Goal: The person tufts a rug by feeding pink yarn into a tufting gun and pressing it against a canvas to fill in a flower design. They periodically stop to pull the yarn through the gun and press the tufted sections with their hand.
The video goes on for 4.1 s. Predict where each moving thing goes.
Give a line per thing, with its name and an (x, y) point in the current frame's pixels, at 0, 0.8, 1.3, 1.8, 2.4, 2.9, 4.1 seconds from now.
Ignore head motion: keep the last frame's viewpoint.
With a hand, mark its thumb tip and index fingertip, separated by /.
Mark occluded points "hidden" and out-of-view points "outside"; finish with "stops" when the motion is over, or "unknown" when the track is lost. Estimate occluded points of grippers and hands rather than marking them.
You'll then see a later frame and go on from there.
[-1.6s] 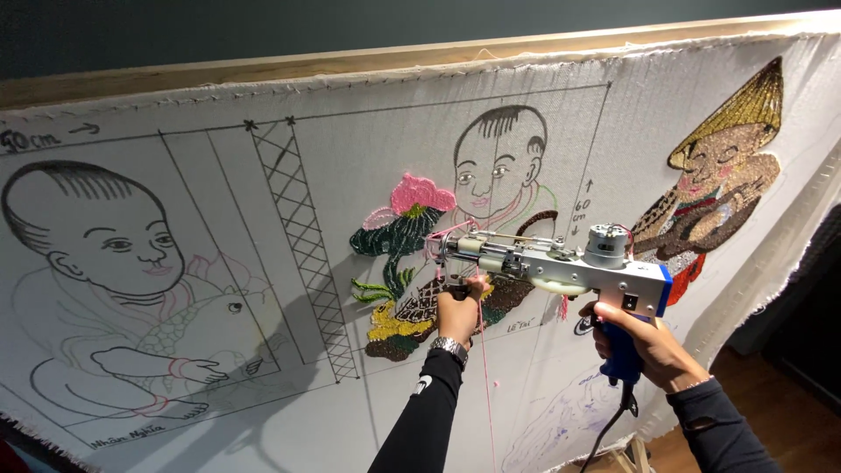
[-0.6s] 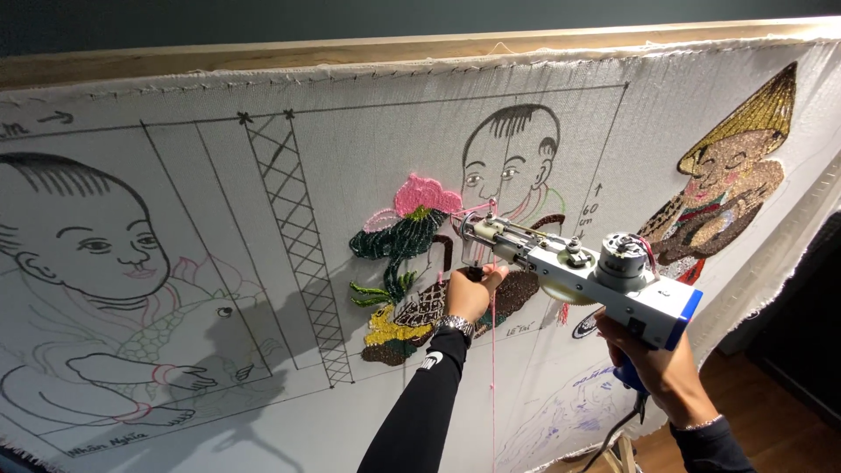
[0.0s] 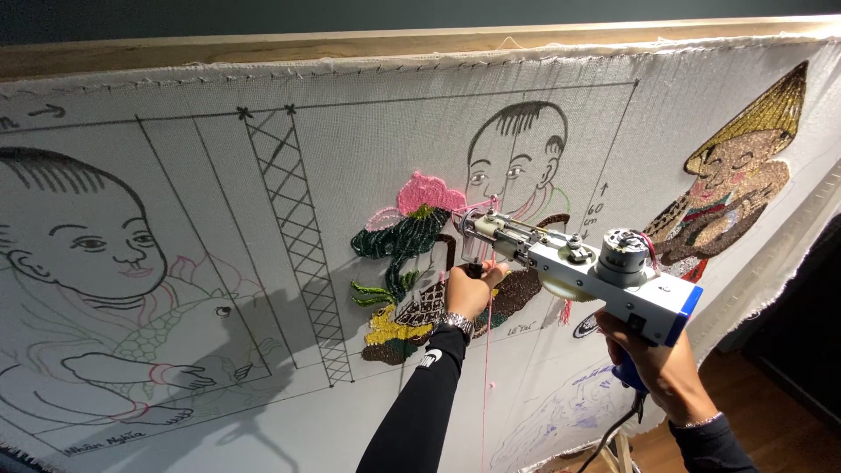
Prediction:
silver and blue tufting gun: (591, 277) (540, 270) (532, 278) (532, 275) (539, 276) (589, 292) (648, 321)
pink yarn strand: (488, 352) (475, 347) (477, 347) (478, 346) (496, 347) (512, 349) (559, 353)
left hand: (506, 268)/(495, 275) (485, 255)/(481, 261) (481, 256)/(477, 257) (478, 250)/(473, 251) (475, 254)/(477, 244) (501, 270)/(503, 264) (454, 214)/(447, 215)
right hand: (602, 319)/(605, 323) (548, 318)/(562, 288) (549, 336)/(558, 315) (549, 333)/(559, 317) (558, 338)/(558, 314) (605, 353)/(614, 331) (658, 370)/(629, 359)

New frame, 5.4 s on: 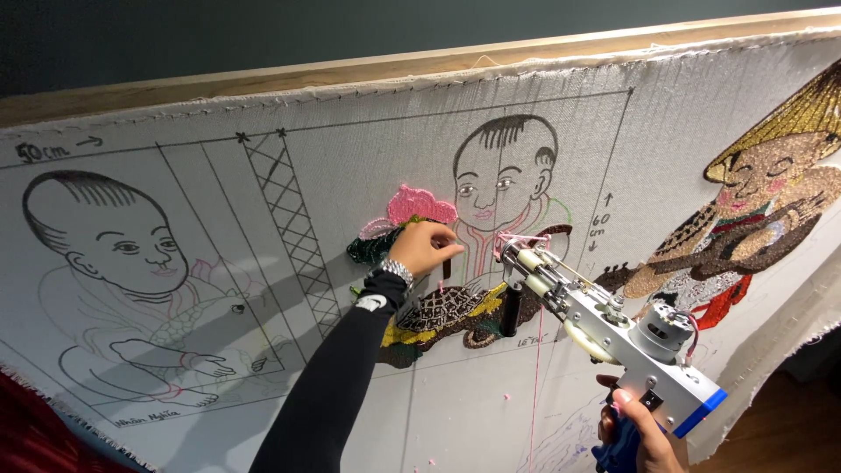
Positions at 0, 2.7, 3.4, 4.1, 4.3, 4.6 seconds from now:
silver and blue tufting gun: (623, 344) (610, 361) (538, 331) (409, 407) (408, 415) (407, 402)
pink yarn strand: (536, 365) (526, 374) (458, 425) outside outside outside
left hand: (465, 253)/(452, 252) (418, 227)/(389, 170) (462, 331)/(457, 329) (356, 425)/(362, 438) (349, 426)/(356, 445) (357, 423)/(363, 438)
right hand: (619, 393)/(602, 383) (610, 408)/(600, 392) (582, 378)/(557, 372) (457, 278)/(466, 270) (450, 285)/(460, 279) (448, 302)/(458, 304)

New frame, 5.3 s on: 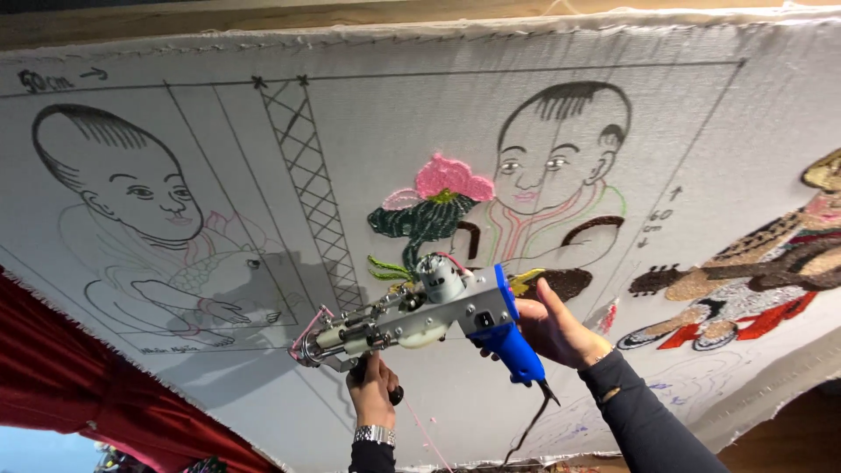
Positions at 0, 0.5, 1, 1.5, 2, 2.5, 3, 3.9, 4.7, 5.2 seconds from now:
silver and blue tufting gun: (420, 321) (510, 286) (546, 268) (457, 251) (504, 267) (464, 275) (525, 301) (543, 325) (540, 328) (554, 319)
pink yarn strand: (423, 434) (490, 417) (518, 357) (604, 394) (770, 225) (483, 420) (466, 453) (445, 394) (445, 376) (448, 373)
left hand: (375, 349)/(379, 371) (456, 308)/(470, 309) (468, 292)/(479, 292) (397, 282)/(408, 281) (443, 295)/(444, 306) (397, 311)/(410, 314) (432, 326)/(434, 324) (450, 308)/(448, 312) (457, 293)/(450, 286) (473, 280)/(466, 276)
right hand: (541, 281)/(482, 312) (570, 330)/(525, 322) (546, 417)/(563, 432) (743, 442)/(725, 463) outside (590, 304)/(558, 283) (572, 338)/(560, 357) (574, 379)/(558, 377) (540, 394)/(527, 390) (550, 388)/(550, 373)

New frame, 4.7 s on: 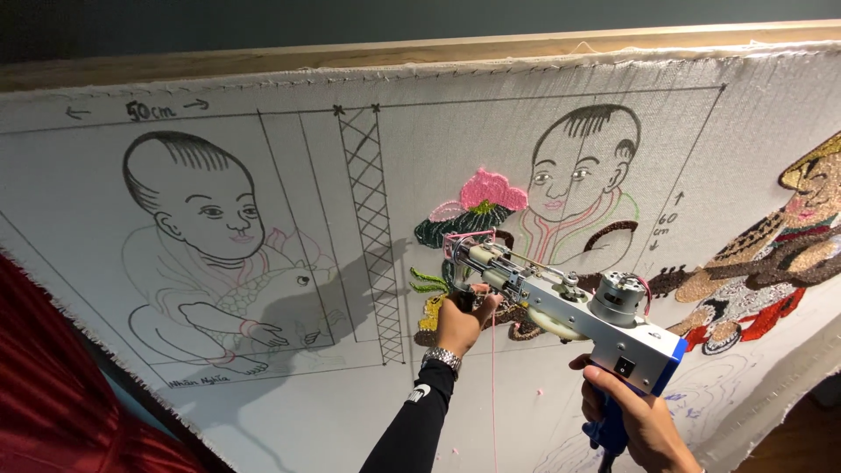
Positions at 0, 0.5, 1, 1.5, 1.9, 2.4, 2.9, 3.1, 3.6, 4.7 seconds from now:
silver and blue tufting gun: (578, 318) (591, 309) (584, 304) (580, 297) (565, 288) (535, 288) (548, 273) (529, 280) (531, 286) (533, 286)
pink yarn strand: (493, 374) (496, 371) (497, 364) (489, 361) (491, 356) (483, 354) (480, 354) (484, 354) (473, 352) (476, 361)
left hand: (497, 297)/(488, 293) (512, 284)/(502, 283) (510, 276)/(504, 273) (510, 273)/(504, 272) (504, 267)/(501, 266) (486, 261)/(486, 263) (486, 258)/(466, 269) (485, 262)/(459, 268) (477, 256)/(456, 270) (466, 246)/(458, 252)
right hand: (591, 371)/(576, 372) (599, 365)/(594, 355) (595, 360)/(595, 348) (588, 360)/(591, 342) (573, 352)/(584, 341) (537, 344)/(552, 336) (545, 335)/(555, 330) (538, 333)/(549, 312) (535, 346)/(546, 338) (532, 344)/(548, 343)

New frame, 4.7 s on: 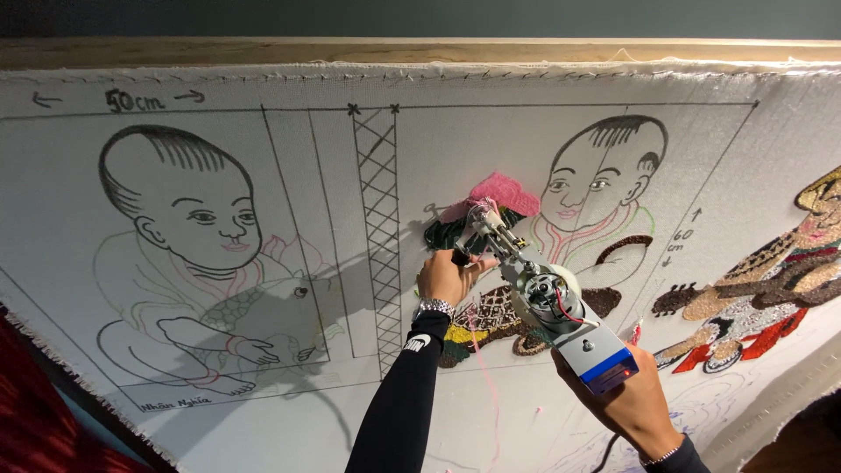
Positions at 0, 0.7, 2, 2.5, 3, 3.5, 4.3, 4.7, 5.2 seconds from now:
silver and blue tufting gun: (552, 300) (557, 287) (575, 275) (590, 283) (580, 282) (576, 282) (562, 288) (569, 300) (614, 330)
pink yarn strand: (488, 374) (496, 362) (506, 364) (500, 364) (498, 366) (498, 362) (514, 356) (496, 364) (520, 384)
left hand: (479, 256)/(469, 262) (500, 250)/(482, 270) (513, 253)/(492, 263) (498, 260)/(482, 259) (507, 248)/(483, 262) (502, 256)/(499, 251) (496, 263)/(489, 257) (498, 270)/(483, 276) (526, 285)/(504, 295)
right hand: (558, 360)/(573, 360) (589, 348)/(596, 314) (659, 329)/(636, 258) (689, 320)/(650, 259) (686, 293)/(640, 248) (680, 306)/(625, 249) (664, 313)/(611, 256) (670, 316)/(612, 264) (651, 390)/(660, 351)

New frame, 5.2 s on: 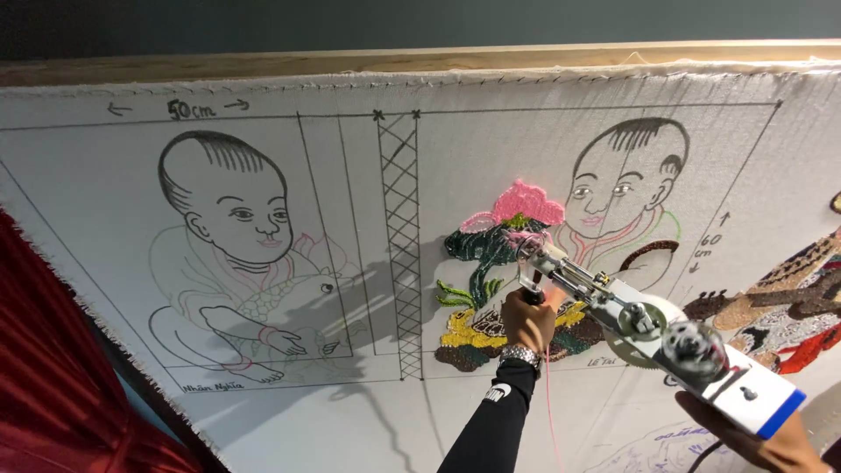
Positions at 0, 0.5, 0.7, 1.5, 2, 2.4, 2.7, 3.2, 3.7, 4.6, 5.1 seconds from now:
silver and blue tufting gun: (647, 336) (656, 321) (655, 312) (648, 307) (610, 284) (598, 277) (603, 281) (606, 276) (610, 272) (608, 267) (607, 274)
pink yarn strand: (548, 388) (552, 381) (543, 380) (537, 375) (540, 363) (527, 356) (541, 361) (539, 360) (552, 353) (571, 357) (576, 360)
left hand: (555, 289)/(533, 298) (559, 297)/(562, 300) (558, 293)/(559, 299) (557, 291)/(549, 296) (548, 270)/(535, 279) (542, 260)/(530, 268) (542, 261)/(538, 263) (535, 251)/(530, 256) (539, 252)/(542, 249) (535, 260)/(529, 268) (533, 249)/(538, 245)
right hand: (686, 400)/(696, 360) (677, 392)/(662, 365) (679, 382)/(656, 358) (670, 367)/(646, 356) (620, 348)/(632, 362) (606, 337)/(617, 347) (616, 345)/(623, 322) (622, 336)/(626, 316) (646, 337)/(653, 292) (711, 315)/(675, 252) (705, 325)/(667, 259)

